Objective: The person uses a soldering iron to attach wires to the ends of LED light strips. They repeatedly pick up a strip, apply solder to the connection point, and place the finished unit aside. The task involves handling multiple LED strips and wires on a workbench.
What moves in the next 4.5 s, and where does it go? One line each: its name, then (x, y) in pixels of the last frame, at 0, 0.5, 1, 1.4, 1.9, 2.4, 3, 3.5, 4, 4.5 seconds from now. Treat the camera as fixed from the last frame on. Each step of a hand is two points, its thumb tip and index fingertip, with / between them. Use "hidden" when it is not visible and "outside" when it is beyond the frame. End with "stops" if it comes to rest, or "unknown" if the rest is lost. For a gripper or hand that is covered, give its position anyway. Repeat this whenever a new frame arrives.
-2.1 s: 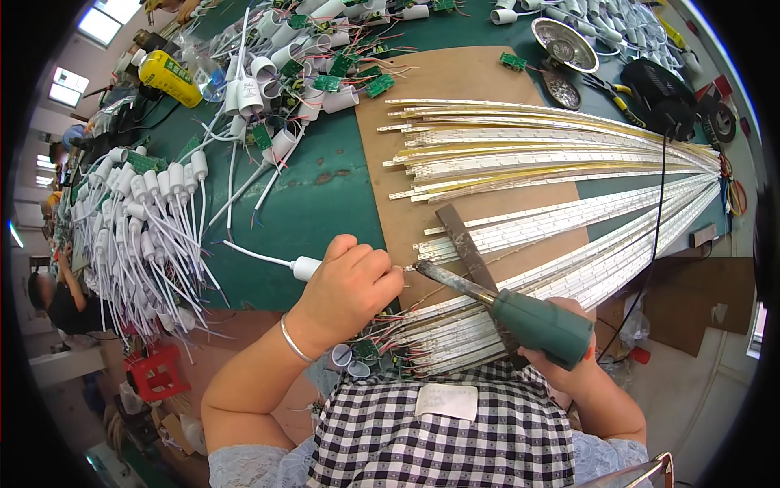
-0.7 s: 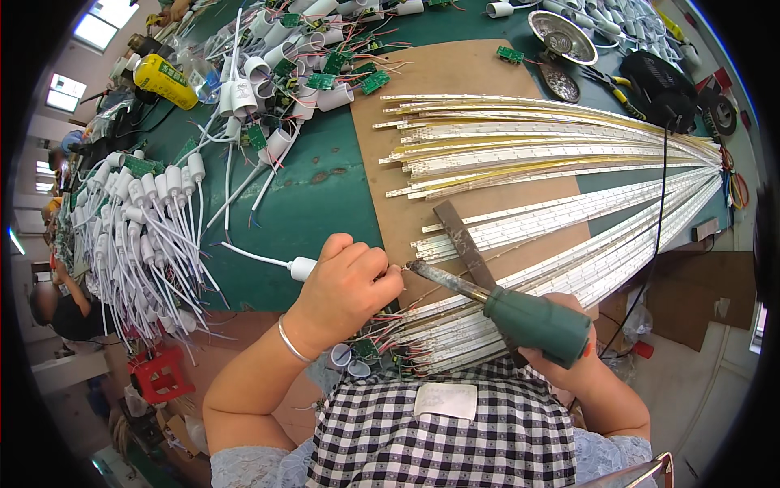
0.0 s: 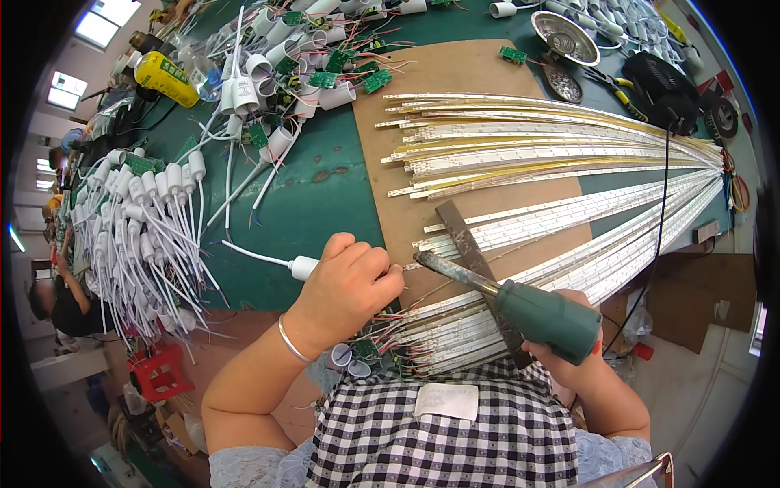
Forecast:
green soldering gun: (531, 311) (520, 314) (533, 313) (537, 316) (537, 316) (535, 317) (534, 315) (528, 316) (525, 316) (569, 312)
right hand: (516, 349)/(522, 317) (510, 348)/(512, 321) (526, 342)/(524, 313) (535, 343)/(529, 314) (538, 344)/(534, 309) (535, 346)/(536, 309) (525, 351)/(526, 321) (519, 350)/(521, 323) (515, 349)/(519, 323) (546, 343)/(548, 323)

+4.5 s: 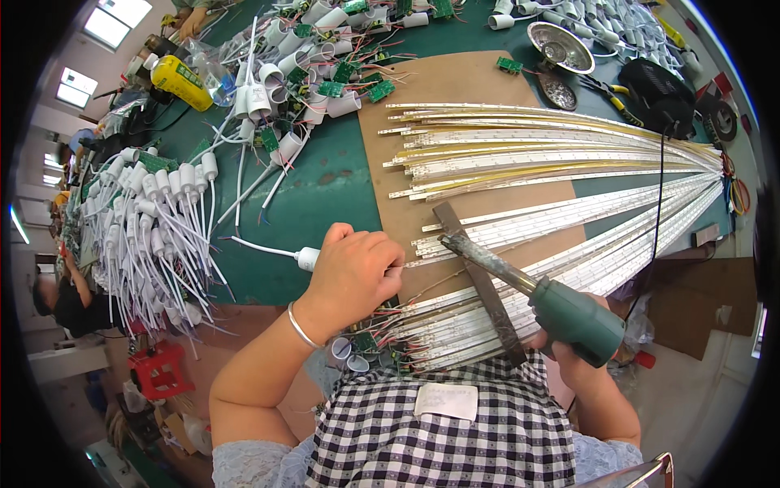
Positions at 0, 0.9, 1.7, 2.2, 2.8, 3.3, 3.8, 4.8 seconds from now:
green soldering gun: (563, 310) (604, 319) (610, 323) (605, 306) (604, 273) stops
white socket with cable and circuit board: (310, 259) (311, 259) (315, 275) (317, 278) stops
white socket with cable and circuit board: (286, 148) (286, 148) (286, 148) (286, 148) hidden hidden (307, 177) (282, 167)
long white LED strip: (546, 228) (546, 228) (552, 241) (552, 253) stops
left hand: (392, 269)/(392, 266) (393, 260)/(393, 254) (397, 279)/(396, 274) (401, 285)/(401, 280) (305, 158)/(297, 145) (307, 166)/(300, 160) (300, 204)/(310, 177) (213, 5)/(221, 1)
right hand: (540, 340)/(542, 321) (583, 350)/(581, 317) (596, 358)/(592, 314) (593, 340)/(589, 297) (592, 307)/(588, 272) stops

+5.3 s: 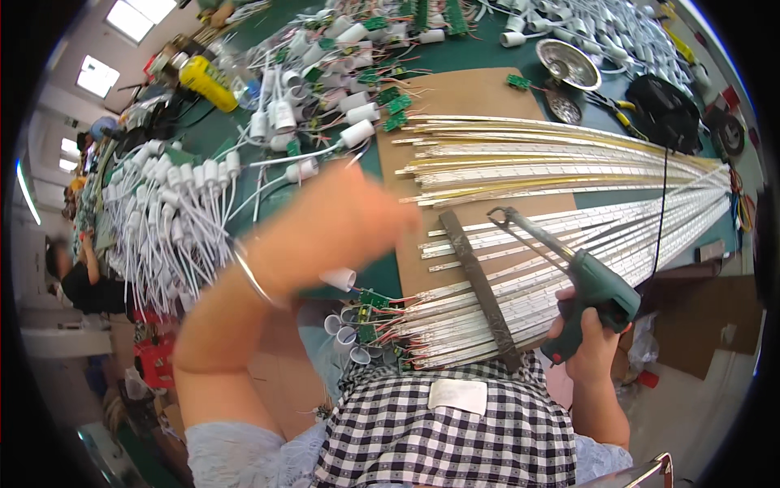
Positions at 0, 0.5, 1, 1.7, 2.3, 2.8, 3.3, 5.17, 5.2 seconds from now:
green soldering gun: (595, 281) (576, 292) (563, 309) (553, 328) (546, 333) (548, 329) (530, 253) (576, 353) (570, 349)
white socket with cable and circuit board: (316, 171) (346, 250) (343, 249) (341, 245) (345, 250) (341, 249) (369, 256) (360, 247) (359, 248)
left hand: (392, 233)/(396, 228) (419, 280)/(415, 279) (414, 276)/(412, 278) (413, 277)/(419, 271) (413, 283)/(420, 279) (417, 279)/(420, 275) (409, 288)/(410, 282) (413, 284)/(421, 276) (412, 283)/(421, 275)
right hand: (588, 310)/(581, 278) (566, 321)/(562, 285) (546, 340)/(548, 305) (529, 361)/(536, 332) (523, 363)/(534, 327) (527, 358)/(534, 326) (481, 308)/(482, 289) (552, 364)/(550, 339) (548, 364)/(547, 337)

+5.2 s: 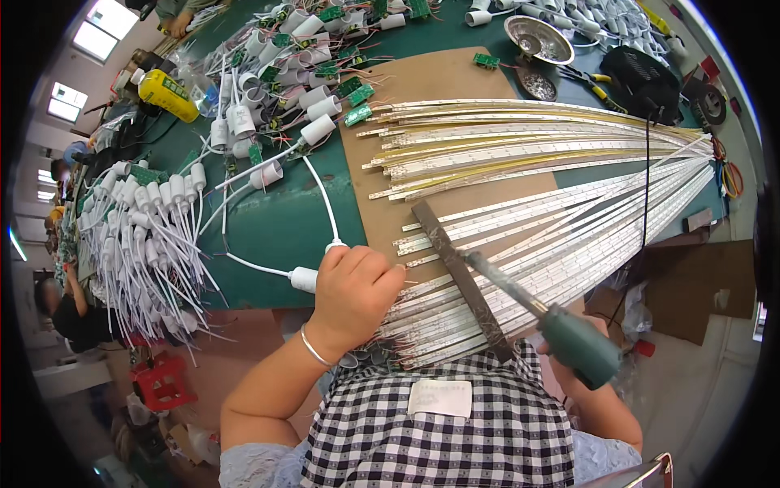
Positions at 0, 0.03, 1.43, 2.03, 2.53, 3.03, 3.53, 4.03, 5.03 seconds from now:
green soldering gun: (570, 338) (564, 335) (522, 320) (521, 320) (530, 317) (525, 317) (529, 317) (522, 318) (534, 324)
right hand: (546, 351)/(542, 325) (543, 351)/(539, 323) (508, 349)/(512, 315) (507, 351)/(516, 311) (513, 347)/(515, 320) (510, 347)/(510, 323) (510, 346)/(512, 319) (511, 346)/(512, 322) (516, 354)/(522, 320)

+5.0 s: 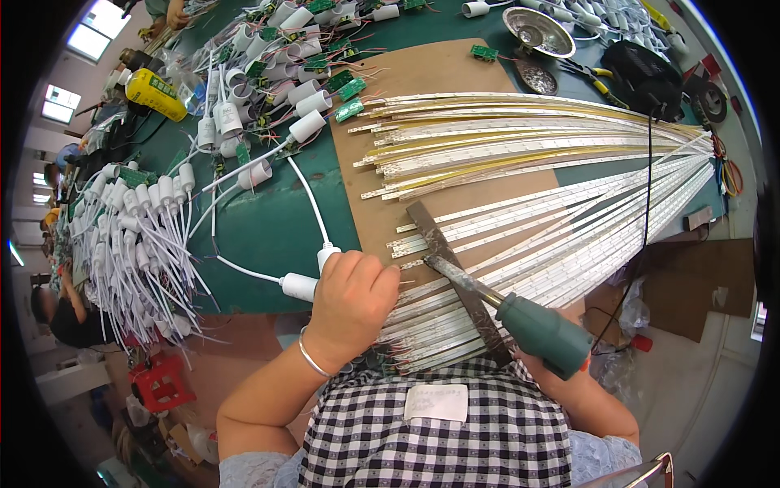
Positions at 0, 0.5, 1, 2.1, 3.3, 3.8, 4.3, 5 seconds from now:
green soldering gun: (533, 327) (536, 326) (539, 325) (540, 329) (541, 337) (557, 328) (564, 317) (573, 315)
long white LED strip: (536, 224) (536, 224) (534, 234) (535, 240) stops
left hand: (387, 287)/(394, 274) (388, 287)/(395, 273) (402, 306)/(400, 299) (399, 290)/(400, 287) stops
right hand: (514, 358)/(520, 323) (516, 358)/(521, 325) (518, 356)/(519, 328) (519, 360)/(520, 333) (518, 364)/(516, 344) (529, 355)/(531, 323) (544, 346)/(534, 319) (551, 345)/(542, 310)

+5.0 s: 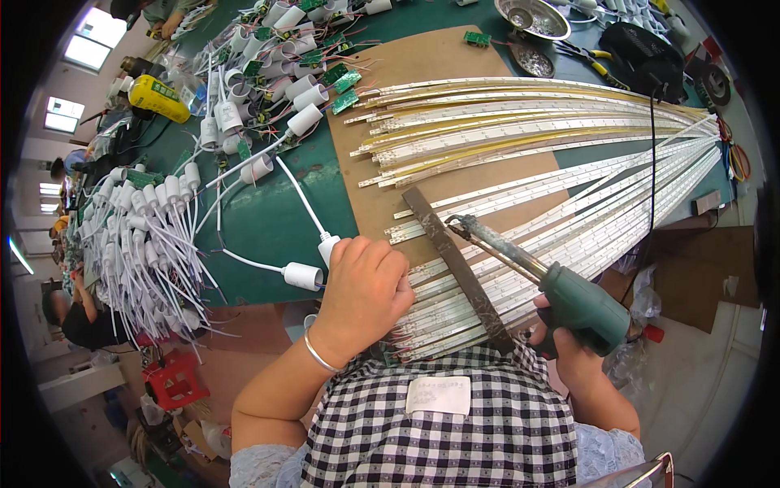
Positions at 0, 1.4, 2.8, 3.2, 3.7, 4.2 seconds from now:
green soldering gun: (575, 300) (610, 309) (603, 311) (646, 271) (653, 259) (652, 265)
white socket with cable and circuit board: (329, 249) (302, 274) (302, 274) (302, 274) hidden hidden
long white LED strip: (536, 223) (521, 220) (531, 205) (536, 211) stops
flat dark metal bar: (458, 268) (458, 268) (458, 268) (458, 268) (458, 279) (474, 269)
left hand: (400, 280)/(399, 274) (279, 297)/(283, 258) (352, 311)/(353, 295) outside (437, 273)/(470, 259) (456, 261)/(475, 251)
right hand: (552, 331)/(544, 296) (580, 345)/(581, 295) (579, 350)/(574, 298) (643, 298)/(614, 257) (651, 287)/(618, 246) (651, 290)/(624, 253)

